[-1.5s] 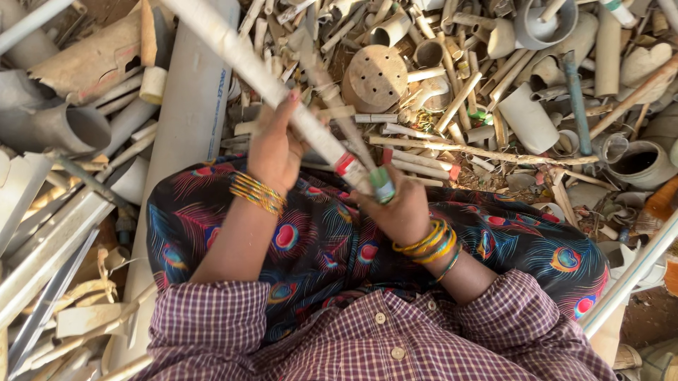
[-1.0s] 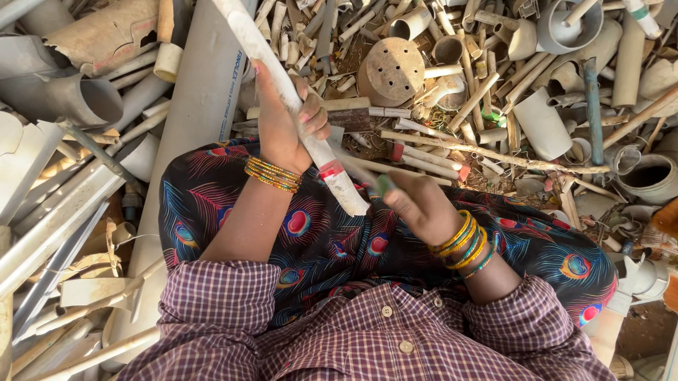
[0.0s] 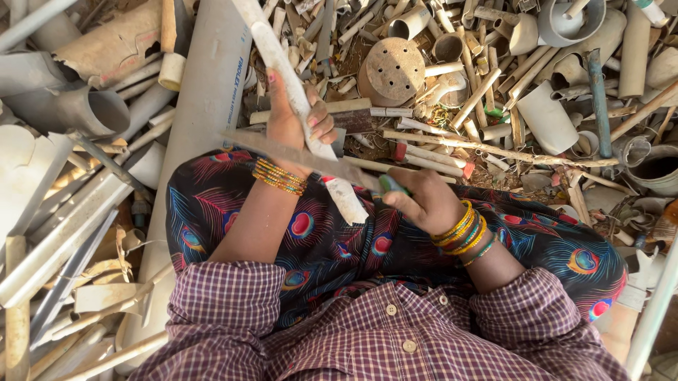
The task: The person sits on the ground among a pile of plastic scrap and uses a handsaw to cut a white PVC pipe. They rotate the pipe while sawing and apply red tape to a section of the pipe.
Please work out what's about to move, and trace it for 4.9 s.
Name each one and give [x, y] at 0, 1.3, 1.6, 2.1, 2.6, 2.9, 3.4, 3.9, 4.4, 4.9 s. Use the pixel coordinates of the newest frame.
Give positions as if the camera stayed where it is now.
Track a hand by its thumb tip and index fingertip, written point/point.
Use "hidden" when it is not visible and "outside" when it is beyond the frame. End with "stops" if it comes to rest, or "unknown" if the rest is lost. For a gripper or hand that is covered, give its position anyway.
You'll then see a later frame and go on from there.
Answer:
white PVC pipe with red tape band: [288, 90] [296, 85] [303, 80] [271, 67] [217, 76] [212, 72] [226, 43] [241, 37] [257, 49] [279, 57]
saw-like knife with green and blue handle: [323, 166] [317, 151] [359, 98] [396, 95] [384, 105] [429, 113] [548, 94] [485, 91] [451, 91] [468, 92]
left hand: [262, 74]/[308, 100] [300, 98]/[325, 96] [291, 90]/[330, 122] [329, 100]/[327, 95] [307, 77]/[298, 78] [302, 78]/[295, 80] [328, 85]/[317, 85] [335, 87]/[323, 88] [333, 86]/[324, 91] [335, 87]/[328, 93]
right hand: [384, 198]/[387, 189] [362, 193]/[370, 172] [375, 165]/[383, 159] [384, 160]/[388, 158] [375, 168]/[377, 172] [394, 161]/[391, 170] [494, 125]/[495, 124] [444, 139]/[442, 139] [428, 151]/[432, 140] [432, 138]/[427, 139]

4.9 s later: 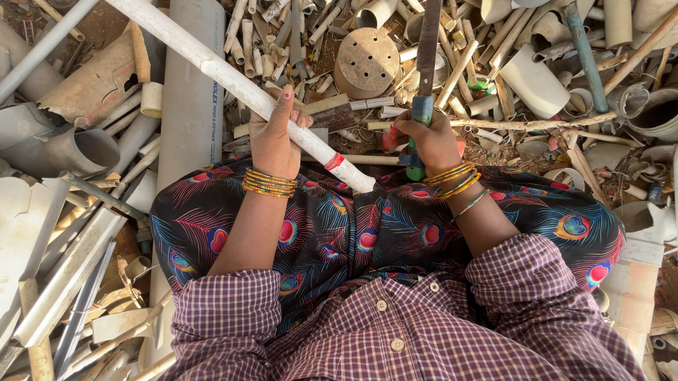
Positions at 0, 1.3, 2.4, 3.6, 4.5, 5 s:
white PVC pipe with red tape band: [225, 76] [230, 85] [308, 73] [274, 85] [288, 79] [290, 78]
saw-like knife with green and blue handle: [426, 69] [393, 76] [396, 93] [374, 103] [385, 102] [385, 102]
left hand: [286, 93]/[282, 100] [281, 91]/[278, 100] [365, 147]/[362, 130] [331, 118]/[327, 107] [355, 154]/[356, 141] [325, 119]/[318, 102]
right hand: [401, 122]/[396, 124] [386, 133]/[389, 122] [394, 148]/[377, 140] [371, 164]/[371, 158] [378, 148]/[372, 152] [376, 154]/[372, 152]

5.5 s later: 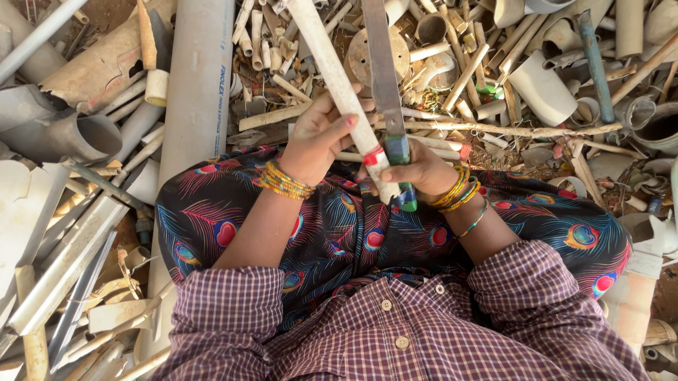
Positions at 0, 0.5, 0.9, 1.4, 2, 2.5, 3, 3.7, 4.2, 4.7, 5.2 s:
white PVC pipe with red tape band: [334, 76] [314, 65] [325, 68] [314, 69] [307, 68] [304, 64] [307, 70] [303, 65] [302, 65] [332, 71] [328, 67]
saw-like knife with green and blue handle: [387, 93] [421, 81] [402, 89] [365, 94] [384, 97] [328, 119] [407, 92] [365, 96] [399, 93] [366, 97] [338, 108]
left hand: [349, 122]/[355, 92] [354, 123]/[343, 96] [365, 132]/[348, 105] [361, 131]/[340, 108] [358, 129]/[337, 109] [360, 138]/[336, 111] [357, 128]/[335, 113] [363, 135]/[340, 116] [359, 132]/[337, 114] [366, 135]/[347, 117] [364, 140]/[347, 117]
right hand: [385, 177]/[368, 160] [385, 144]/[396, 134] [377, 151]/[386, 144] [376, 154]/[386, 146] [373, 153]/[387, 148] [367, 163]/[380, 148] [377, 150]/[392, 145] [372, 147]/[384, 140] [371, 151]/[388, 149] [366, 154]/[379, 148] [364, 160]/[376, 144]

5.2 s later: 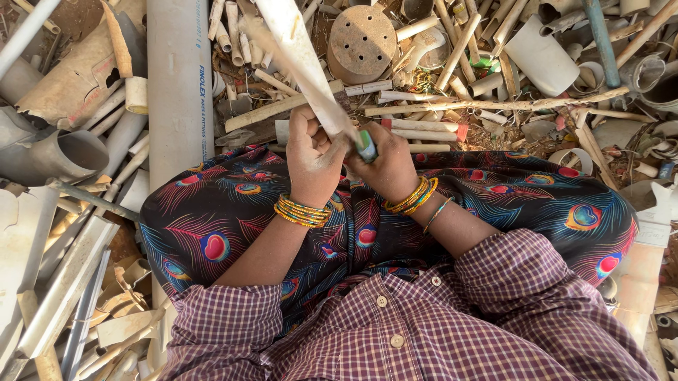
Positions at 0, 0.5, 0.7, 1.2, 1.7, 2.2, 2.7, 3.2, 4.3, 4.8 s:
white PVC pipe with red tape band: [301, 58] [288, 58] [295, 57] [281, 40] [251, 46] [232, 51] [244, 55] [254, 55] [234, 56] [272, 50]
saw-like knife with green and blue handle: [318, 101] [374, 82] [365, 83] [375, 75] [333, 95] [386, 67] [334, 95] [363, 93] [366, 79] [331, 112]
left hand: [347, 133]/[327, 110] [341, 126]/[318, 98] [344, 127]/[326, 102] [350, 133]/[334, 110] [345, 140]/[339, 120] [330, 130]/[322, 111] [341, 136]/[332, 118] [339, 141]/[333, 122] [329, 136]/[323, 117] [343, 143]/[341, 122]
right hand: [350, 153]/[361, 135] [355, 144]/[361, 135] [351, 145]/[359, 134] [352, 147]/[361, 140] [347, 151]/[358, 139] [359, 139]/[366, 132] [350, 146]/[362, 137] [353, 144]/[363, 134] [350, 147]/[363, 141] [351, 149]/[360, 137]

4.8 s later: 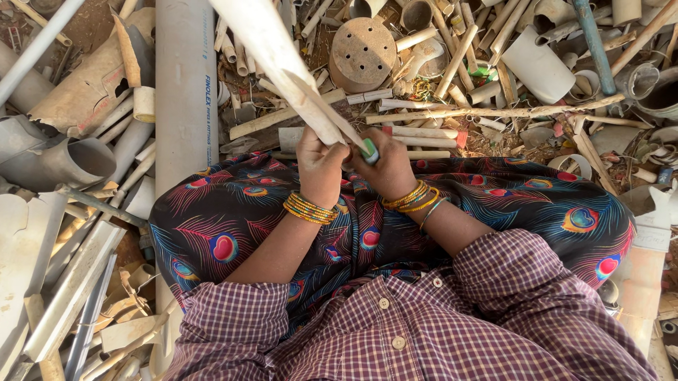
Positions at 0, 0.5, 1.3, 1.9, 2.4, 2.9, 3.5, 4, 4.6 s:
white PVC pipe with red tape band: [278, 58] [192, 66] [223, 65] [197, 68] [188, 86] [194, 149] [200, 158] [213, 170] [238, 217]
saw-like knife with green and blue handle: [334, 116] [378, 84] [411, 76] [367, 91] [362, 100] [361, 111] [355, 119] [395, 95] [384, 101]
left hand: [345, 146]/[344, 125] [313, 130]/[304, 111] [310, 112]/[293, 92] [328, 123]/[311, 99] [335, 129]/[320, 106] [338, 141]/[318, 127] [338, 138]/[316, 125] [353, 142]/[335, 128] [359, 155]/[346, 144]
right hand: [354, 152]/[362, 141] [353, 159]/[370, 149] [406, 109]/[401, 98] [382, 123]/[382, 127] [379, 133]/[390, 129] [357, 145]/[388, 128] [361, 139]/[383, 140] [382, 118]/[408, 103] [373, 139]/[407, 117]

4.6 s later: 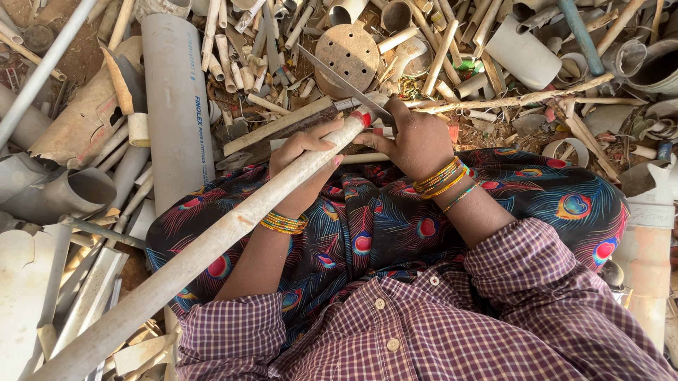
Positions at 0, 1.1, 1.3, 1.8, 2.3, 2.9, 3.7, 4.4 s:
white PVC pipe with red tape band: [228, 231] [232, 235] [202, 218] [204, 228] [211, 230] [202, 219] [188, 137] [185, 176]
saw-like knife with green and blue handle: [366, 102] [358, 117] [360, 126] [365, 118] [365, 108] [354, 118] [360, 106] [366, 91]
left hand: [344, 158]/[328, 149] [344, 155]/[329, 154] [339, 153]/[318, 148] [341, 158]/[326, 156] [340, 157]/[323, 156] [333, 155]/[316, 152] [286, 119]/[281, 115] [279, 120]/[286, 115]
right hand: [358, 141]/[391, 115] [357, 145]/[386, 130] [353, 145]/[378, 130] [358, 147]/[391, 133] [352, 147]/[390, 135] [351, 143]/[376, 134] [360, 136]/[370, 103] [378, 118]/[383, 83]

